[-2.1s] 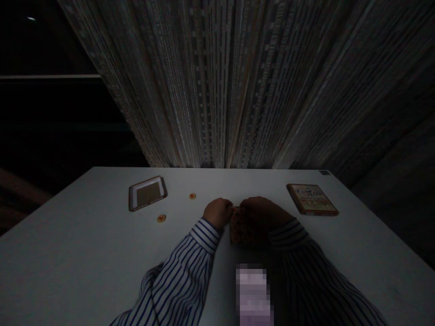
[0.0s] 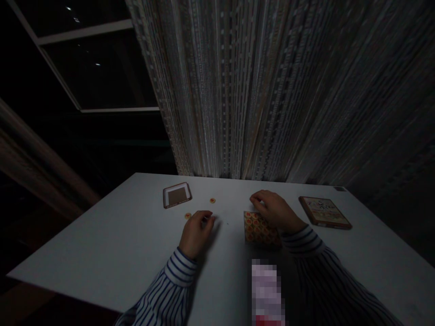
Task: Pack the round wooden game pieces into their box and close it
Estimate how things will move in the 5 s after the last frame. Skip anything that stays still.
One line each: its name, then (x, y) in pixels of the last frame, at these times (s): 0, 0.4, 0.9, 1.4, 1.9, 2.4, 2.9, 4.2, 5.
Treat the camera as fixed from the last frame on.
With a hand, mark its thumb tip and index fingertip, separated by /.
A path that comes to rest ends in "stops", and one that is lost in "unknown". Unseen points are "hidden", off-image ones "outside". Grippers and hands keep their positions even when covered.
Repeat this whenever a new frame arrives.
round wooden game piece: (188, 216) (188, 216) (188, 216) (188, 217) (189, 216) (189, 217) (188, 215) (198, 211) (217, 209)
left hand: (213, 218)/(213, 216) (200, 226)/(200, 224) (184, 226)/(184, 221) (187, 221)/(185, 216) (190, 219)/(188, 216) (190, 218)/(188, 216) (187, 216)/(186, 214) (198, 215)/(197, 210) (217, 214)/(216, 207)
right hand: (252, 199)/(250, 202) (236, 208)/(234, 211) (215, 213)/(213, 213) (205, 218)/(206, 219) (201, 218)/(200, 219) (198, 219)/(197, 219) (199, 217)/(198, 217) (224, 210)/(220, 205) (243, 209)/(238, 205)

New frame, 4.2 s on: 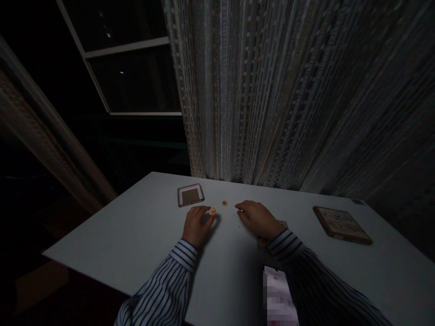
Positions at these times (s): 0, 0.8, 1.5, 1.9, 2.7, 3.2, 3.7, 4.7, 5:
round wooden game piece: (212, 211) (231, 211) (242, 214) (249, 215) (257, 214) (263, 212) (270, 211) (273, 206) (273, 207)
left hand: (213, 215)/(212, 210) (231, 216)/(230, 209) (242, 219)/(242, 210) (248, 219)/(249, 211) (257, 217)/(258, 209) (261, 216)/(263, 208) (268, 213)/(270, 206) (273, 211)/(274, 205) (274, 211)/(274, 205)
right hand: (239, 212)/(234, 207) (258, 213)/(252, 208) (269, 214)/(262, 210) (273, 213)/(267, 209) (274, 210)/(267, 206) (275, 211)/(267, 206) (277, 208)/(271, 207) (279, 205)/(274, 205) (279, 206)/(274, 206)

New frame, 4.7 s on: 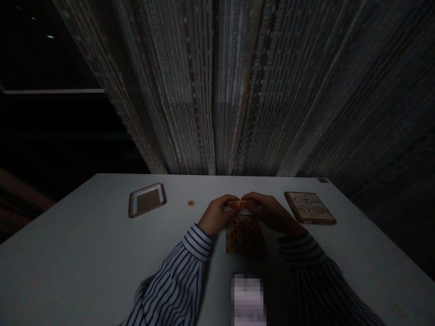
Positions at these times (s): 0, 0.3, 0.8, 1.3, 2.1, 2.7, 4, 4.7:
round wooden game piece: (239, 204) (240, 204) (240, 205) (240, 205) (241, 207) (242, 208) (248, 212) (248, 216)
left hand: (239, 209)/(240, 202) (240, 210)/(241, 202) (240, 207)/(243, 202) (238, 206)/(243, 203) (237, 208)/(242, 205) (233, 207)/(237, 206) (226, 215)/(232, 219) (225, 216)/(230, 221)
right hand: (245, 203)/(240, 202) (245, 204)/(241, 203) (244, 206)/(239, 205) (242, 209)/(238, 205) (241, 212)/(238, 207) (243, 213)/(240, 209) (250, 215)/(247, 211) (250, 217)/(248, 216)

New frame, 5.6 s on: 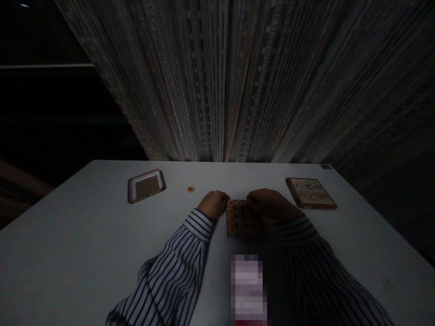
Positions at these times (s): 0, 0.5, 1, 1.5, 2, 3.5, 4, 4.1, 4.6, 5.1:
left hand: (226, 200)/(230, 205) (226, 200)/(231, 205) (225, 200)/(230, 206) (226, 200)/(230, 205) (226, 201)/(231, 203) (225, 201)/(231, 204) (226, 201)/(231, 204) (226, 200)/(232, 202) (226, 220)/(222, 206) (229, 239)/(228, 217)
right hand: (251, 203)/(250, 203) (251, 203)/(250, 204) (251, 203)/(251, 204) (252, 204)/(250, 204) (251, 203)/(249, 205) (251, 203)/(248, 205) (252, 204)/(248, 203) (254, 201)/(248, 199) (270, 216)/(265, 206) (266, 225)/(257, 216)

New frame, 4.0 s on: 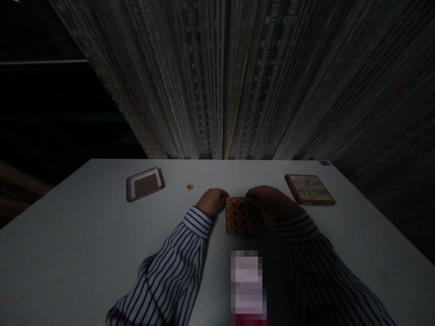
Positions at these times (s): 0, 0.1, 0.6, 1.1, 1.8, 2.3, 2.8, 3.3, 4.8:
left hand: (225, 198)/(231, 201) (226, 197)/(231, 199) (225, 217)/(221, 203) (228, 236)/(228, 214) (227, 232)/(229, 216) (227, 232)/(229, 221) (228, 230)/(230, 223) (227, 231)/(229, 220) (215, 219)/(218, 217)
right hand: (251, 200)/(248, 200) (253, 198)/(248, 196) (269, 213)/(265, 203) (265, 221)/(256, 212) (264, 224)/(255, 212) (265, 224)/(256, 214) (264, 226)/(257, 214) (264, 234)/(256, 213) (271, 215)/(266, 212)

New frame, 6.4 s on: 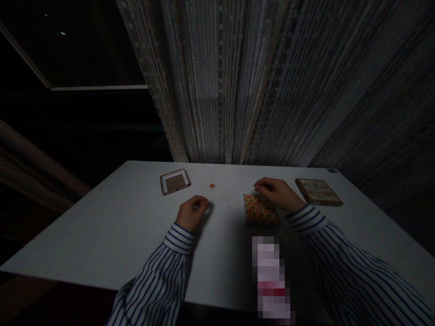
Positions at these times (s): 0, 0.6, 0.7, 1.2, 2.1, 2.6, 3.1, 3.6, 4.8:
round wooden game piece: (212, 186) (212, 186) (212, 186) (212, 186) (213, 186) (214, 186) (214, 187) (214, 186) (222, 186)
left hand: (207, 202)/(207, 203) (207, 198)/(207, 196) (207, 198)/(207, 195) (209, 196)/(208, 191) (213, 190)/(210, 185) (214, 186)/(212, 187) (214, 187)/(213, 186) (215, 186)/(214, 186) (223, 188)/(222, 185)
right hand: (256, 187)/(253, 189) (237, 184)/(234, 185) (235, 183)/(232, 185) (226, 185)/(222, 183) (221, 189)/(219, 187) (221, 189)/(219, 187) (222, 189)/(220, 188) (223, 188)/(221, 188) (230, 188)/(227, 184)

